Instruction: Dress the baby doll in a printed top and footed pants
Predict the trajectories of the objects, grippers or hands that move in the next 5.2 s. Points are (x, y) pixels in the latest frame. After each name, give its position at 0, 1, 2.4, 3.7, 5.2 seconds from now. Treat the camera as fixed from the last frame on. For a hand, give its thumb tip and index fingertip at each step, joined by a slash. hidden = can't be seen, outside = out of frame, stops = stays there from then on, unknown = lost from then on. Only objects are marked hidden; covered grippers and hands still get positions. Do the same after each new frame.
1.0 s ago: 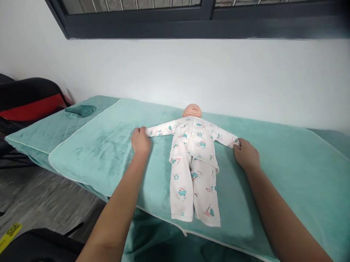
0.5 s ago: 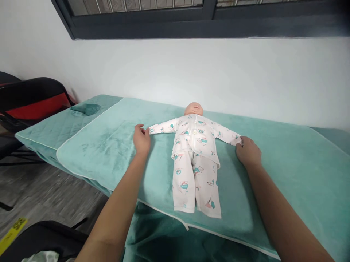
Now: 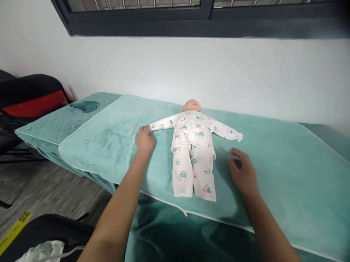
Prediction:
white printed baby pants: (194, 172) (195, 174) (196, 155) stops
left hand: (149, 136)/(151, 128) (175, 204)/(182, 201) (185, 129)/(184, 123) (166, 127)/(164, 119) (162, 121)/(158, 117)
right hand: (230, 161)/(230, 153) (219, 212)/(220, 214) (215, 125)/(214, 122) (224, 130)/(228, 123) (223, 127)/(231, 124)

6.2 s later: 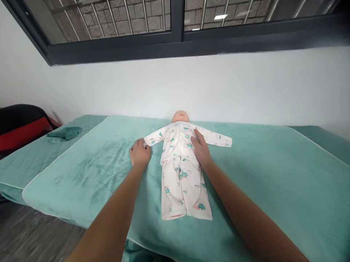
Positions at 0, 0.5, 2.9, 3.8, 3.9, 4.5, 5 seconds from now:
bundle of cream baby clothes: hidden hidden (138, 259) (225, 163) (230, 163) (255, 168) (231, 172)
left hand: (146, 145)/(144, 140) (151, 148)/(152, 138) unknown
right hand: (192, 138)/(194, 130) (202, 146)/(203, 139) outside/(176, 222) (240, 177)/(244, 158) (246, 179)/(250, 159) (265, 181)/(267, 166) (253, 176)/(247, 164)

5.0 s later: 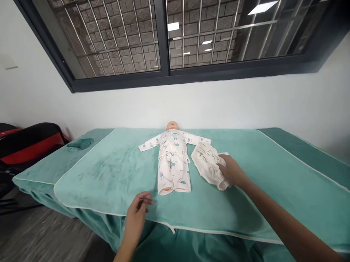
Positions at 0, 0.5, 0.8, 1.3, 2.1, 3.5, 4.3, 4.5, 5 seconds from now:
bundle of cream baby clothes: (210, 164) (218, 162) stops
left hand: (148, 198)/(150, 195) (163, 134)/(166, 132) (169, 133)/(173, 130) (169, 133)/(172, 130) (167, 134)/(171, 129) (170, 133)/(171, 134) (169, 139)/(171, 139) stops
right hand: (220, 163)/(218, 156) (176, 133)/(176, 131) (175, 132)/(174, 131) (174, 131)/(172, 133) (175, 129)/(175, 130) (170, 129)/(174, 134) (169, 128)/(172, 135) (169, 132)/(171, 137) (173, 139)/(173, 142)

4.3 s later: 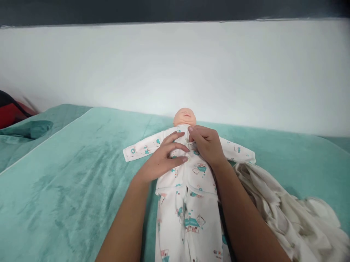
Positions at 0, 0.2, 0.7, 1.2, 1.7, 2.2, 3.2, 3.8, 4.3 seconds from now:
left hand: (189, 158)/(190, 155) (189, 163)/(189, 156) (190, 162)/(192, 158) (190, 159)/(191, 159) (193, 163)/(191, 162) (194, 163)/(188, 162) (189, 166)/(191, 162) (191, 163)/(191, 160) (191, 159)/(194, 159)
right hand: (190, 129)/(195, 145) (190, 140)/(192, 150) (198, 157)/(196, 163) (196, 156)/(195, 160) (196, 156)/(195, 160) (196, 156)/(195, 162) (195, 160)/(193, 165) (196, 160)/(195, 165) (196, 157)/(196, 167)

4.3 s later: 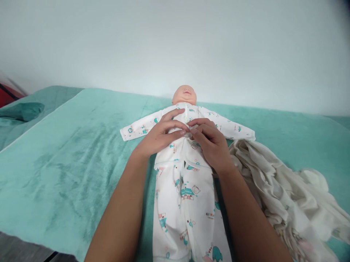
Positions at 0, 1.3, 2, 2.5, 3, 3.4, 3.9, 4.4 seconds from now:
baby doll: (184, 132) (184, 132) (184, 132) (184, 132) (184, 132) (184, 132) (190, 133) (201, 123)
white printed baby top: (185, 139) (187, 138) (207, 136) (211, 140) (217, 138) (212, 142) (162, 139) (165, 141)
left hand: (187, 134)/(190, 134) (165, 124)/(164, 117) (140, 120)/(149, 112) (160, 118)/(163, 114) (153, 118)/(157, 112) (154, 119)/(159, 113) (146, 120)/(151, 114) (144, 124)/(150, 116)
right hand: (192, 131)/(192, 141) (199, 129)/(205, 128) (234, 138)/(235, 135) (211, 120)/(214, 127) (232, 121)/(233, 119) (161, 119)/(160, 116) (169, 122)/(162, 114) (176, 109)/(173, 103)

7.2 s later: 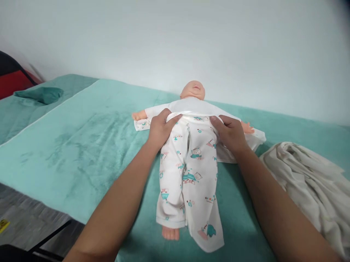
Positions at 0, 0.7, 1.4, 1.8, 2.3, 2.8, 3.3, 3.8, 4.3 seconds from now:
white printed baby pants: (189, 173) (188, 189) (191, 203) (192, 220) outside hidden hidden hidden hidden
left hand: (178, 116)/(171, 123) (178, 173)/(173, 152) (175, 194)/(167, 193) (184, 260)/(178, 198) unknown
right hand: (212, 118)/(224, 129) (208, 166)/(211, 160) (207, 193)/(218, 193) (200, 256)/(210, 206) outside unknown

